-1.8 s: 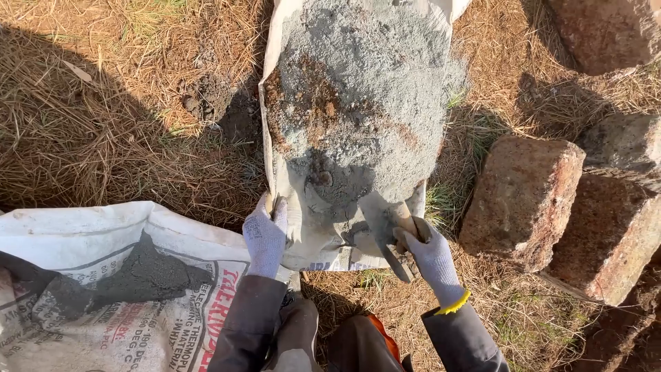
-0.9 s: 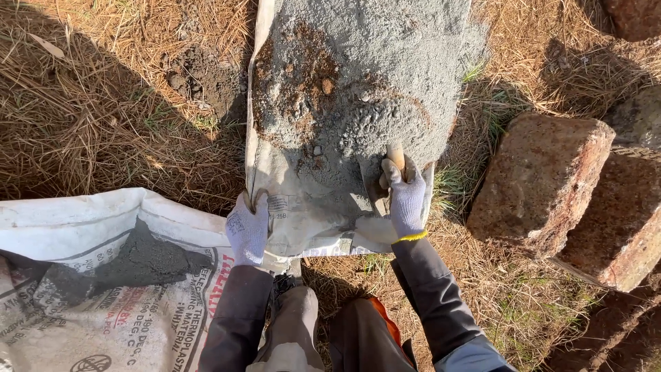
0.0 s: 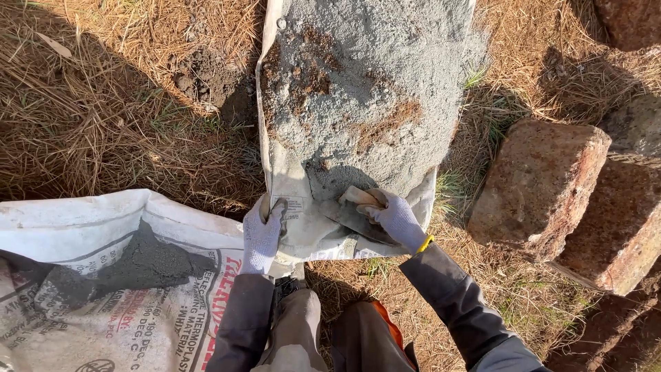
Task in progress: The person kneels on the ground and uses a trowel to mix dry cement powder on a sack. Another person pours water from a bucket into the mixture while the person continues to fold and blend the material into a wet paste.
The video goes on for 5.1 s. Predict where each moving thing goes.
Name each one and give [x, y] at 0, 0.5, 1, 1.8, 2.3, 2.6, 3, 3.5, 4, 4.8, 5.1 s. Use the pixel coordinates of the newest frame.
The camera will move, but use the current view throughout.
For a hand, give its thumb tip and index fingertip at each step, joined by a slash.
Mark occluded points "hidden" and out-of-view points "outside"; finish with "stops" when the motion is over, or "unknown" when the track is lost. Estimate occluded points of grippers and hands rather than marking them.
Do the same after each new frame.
metal trowel with wooden handle: [358, 214] [363, 210] [366, 212] [363, 192] [396, 198] [421, 167] [473, 131] [429, 111] [450, 43] [442, 46] [420, 102]
off-white sack holding cement and sand mix: [362, 122] [357, 119] [366, 118] [363, 116] [356, 117] [359, 119] [353, 122] [355, 114] [352, 111] [357, 115] [357, 113]
left hand: [277, 212]/[271, 196] [291, 212]/[274, 204] [311, 220]/[300, 194] [298, 218]/[287, 235] [276, 216]/[250, 211] [265, 186]/[247, 180] [269, 180]/[252, 183] [272, 182]/[254, 184] [273, 179]/[256, 178] [286, 200]/[283, 200] [292, 209]/[283, 206]
right hand: [363, 204]/[372, 192] [367, 207]/[371, 194] [367, 201]/[373, 195] [372, 172]/[367, 183] [404, 195]/[409, 184] [402, 169]/[413, 158] [446, 154]/[451, 128] [410, 132]/[399, 112] [424, 77]/[423, 51] [419, 57]/[421, 46] [414, 140]/[413, 132]

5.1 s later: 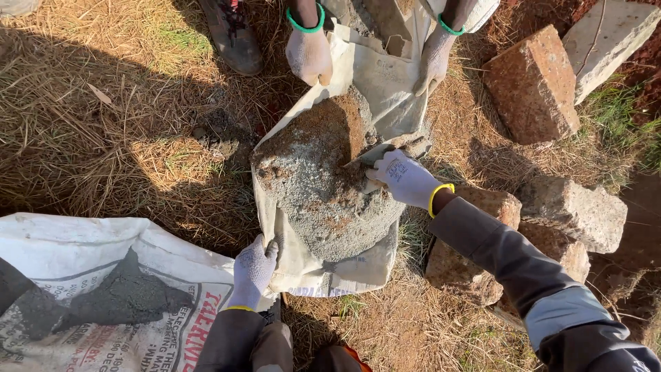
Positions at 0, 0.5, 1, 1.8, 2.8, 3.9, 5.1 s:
metal trowel with wooden handle: [384, 158] [362, 133] [399, 149] [364, 221] [366, 227] [378, 154] [345, 163]
off-white sack holding cement and sand mix: [336, 167] [332, 171] [338, 171] [321, 174] [337, 180] [322, 168] [323, 168]
left hand: [276, 244]/[266, 243] [276, 246]/[272, 241] [286, 247]/[281, 240] [288, 249]/[281, 246] [285, 265]/[280, 253] [282, 253]/[278, 252] [281, 250]/[280, 249]
right hand: [381, 184]/[380, 179] [373, 171]/[370, 164] [389, 163]/[394, 144] [361, 210]/[361, 209] [349, 205]/[345, 210] [352, 166]/[360, 159] [348, 184]/[344, 177]

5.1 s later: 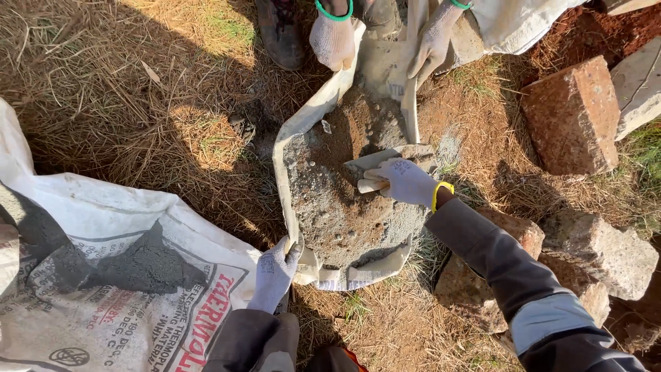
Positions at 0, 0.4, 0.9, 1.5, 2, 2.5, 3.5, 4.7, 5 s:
metal trowel with wooden handle: [384, 167] [383, 166] [455, 258] [423, 297] stops
off-white sack holding cement and sand mix: [351, 170] [351, 165] [349, 171] [354, 178] [346, 169] [350, 167] [345, 186] [355, 174] [354, 185]
left hand: [300, 244]/[298, 243] [295, 246]/[291, 245] [303, 248]/[289, 251] [308, 261]/[303, 259] [310, 249]/[302, 253] [295, 244]/[289, 256] [292, 283]/[302, 283] [293, 268]/[284, 267] [296, 285]/[277, 270]
right hand: [375, 190]/[371, 182] [380, 203]/[378, 196] [447, 259]/[462, 250] [400, 240]/[399, 247] [415, 248]/[413, 253] [392, 245]/[391, 242] [397, 272]/[394, 267] [384, 276]/[381, 279] [396, 272]/[391, 269]

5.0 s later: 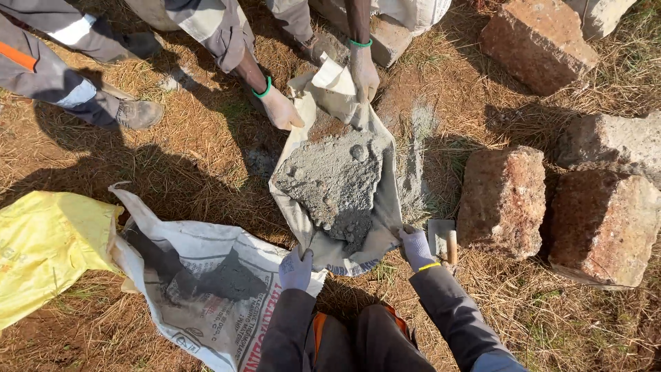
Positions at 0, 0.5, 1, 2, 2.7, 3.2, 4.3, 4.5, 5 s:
metal trowel with wooden handle: [444, 246] [444, 246] [444, 246] [444, 246] [444, 246] [444, 246] [444, 246] [449, 247] [390, 247]
off-white sack holding cement and sand mix: [336, 176] [329, 182] [338, 167] [326, 182] [310, 174] [315, 177] [310, 194] [318, 199] [313, 193]
left hand: [312, 253]/[302, 250] [296, 254]/[297, 262] [342, 244]/[338, 255] [326, 259]/[319, 252] [303, 255]/[295, 252] [306, 267]/[297, 261] [304, 273]/[287, 273] [297, 279]/[283, 277] [303, 259]/[291, 258]
right hand: [398, 230]/[396, 230] [389, 248]/[387, 245] [370, 235]/[367, 237] [387, 250]/[389, 249] [354, 256]/[354, 257] [383, 234]/[397, 233] [413, 236]/[423, 230] [442, 252]/[462, 248] [393, 247]/[400, 231]

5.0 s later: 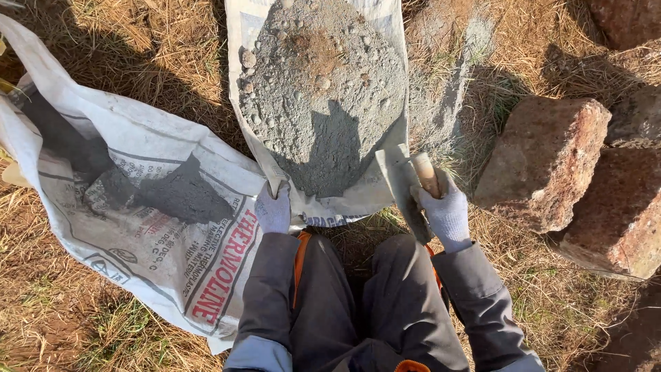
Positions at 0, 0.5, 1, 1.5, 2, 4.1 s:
metal trowel with wooden handle: [409, 189] [360, 156] [356, 125] [352, 105] [340, 89] [321, 41]
off-white sack holding cement and sand mix: [320, 98] [312, 85] [314, 90] [320, 98] [315, 90] [320, 82]
left hand: [291, 183]/[272, 180] [282, 196]/[274, 188] [279, 149]/[277, 155] [275, 177]/[271, 177] [274, 172]/[265, 173] [270, 138]/[270, 134]
right hand: [416, 190]/[428, 171] [353, 152]/[369, 142] [341, 137]/[340, 123] [354, 126]/[340, 107] [347, 101]/[340, 106] [327, 55]/[320, 64]

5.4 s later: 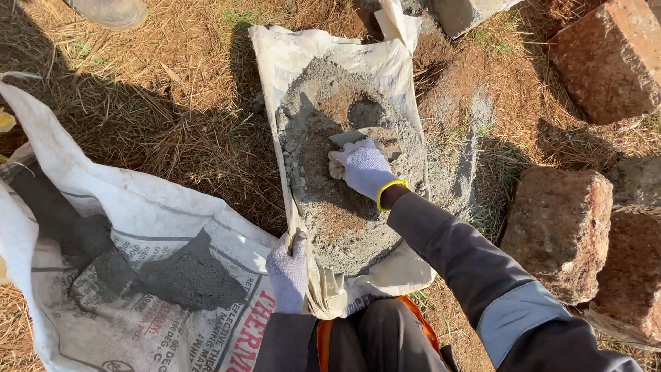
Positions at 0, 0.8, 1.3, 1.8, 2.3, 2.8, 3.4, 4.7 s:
metal trowel with wooden handle: [358, 148] [377, 216] [363, 143] [407, 143] [435, 203] [381, 203] [381, 296] [346, 236]
left hand: [306, 237]/[297, 234] [313, 239]/[311, 235] [318, 239]/[314, 233] [296, 261]/[284, 257] [299, 286]/[290, 278] [308, 263]/[284, 263] [305, 271]/[289, 257] [303, 278]/[291, 266]
right hand: [334, 165]/[334, 154] [373, 253]/[361, 236] [358, 197]/[355, 184] [388, 181]/[383, 169] [406, 206]/[413, 192] [370, 223]/[375, 204] [402, 272]/[372, 276] [372, 211]/[362, 224]

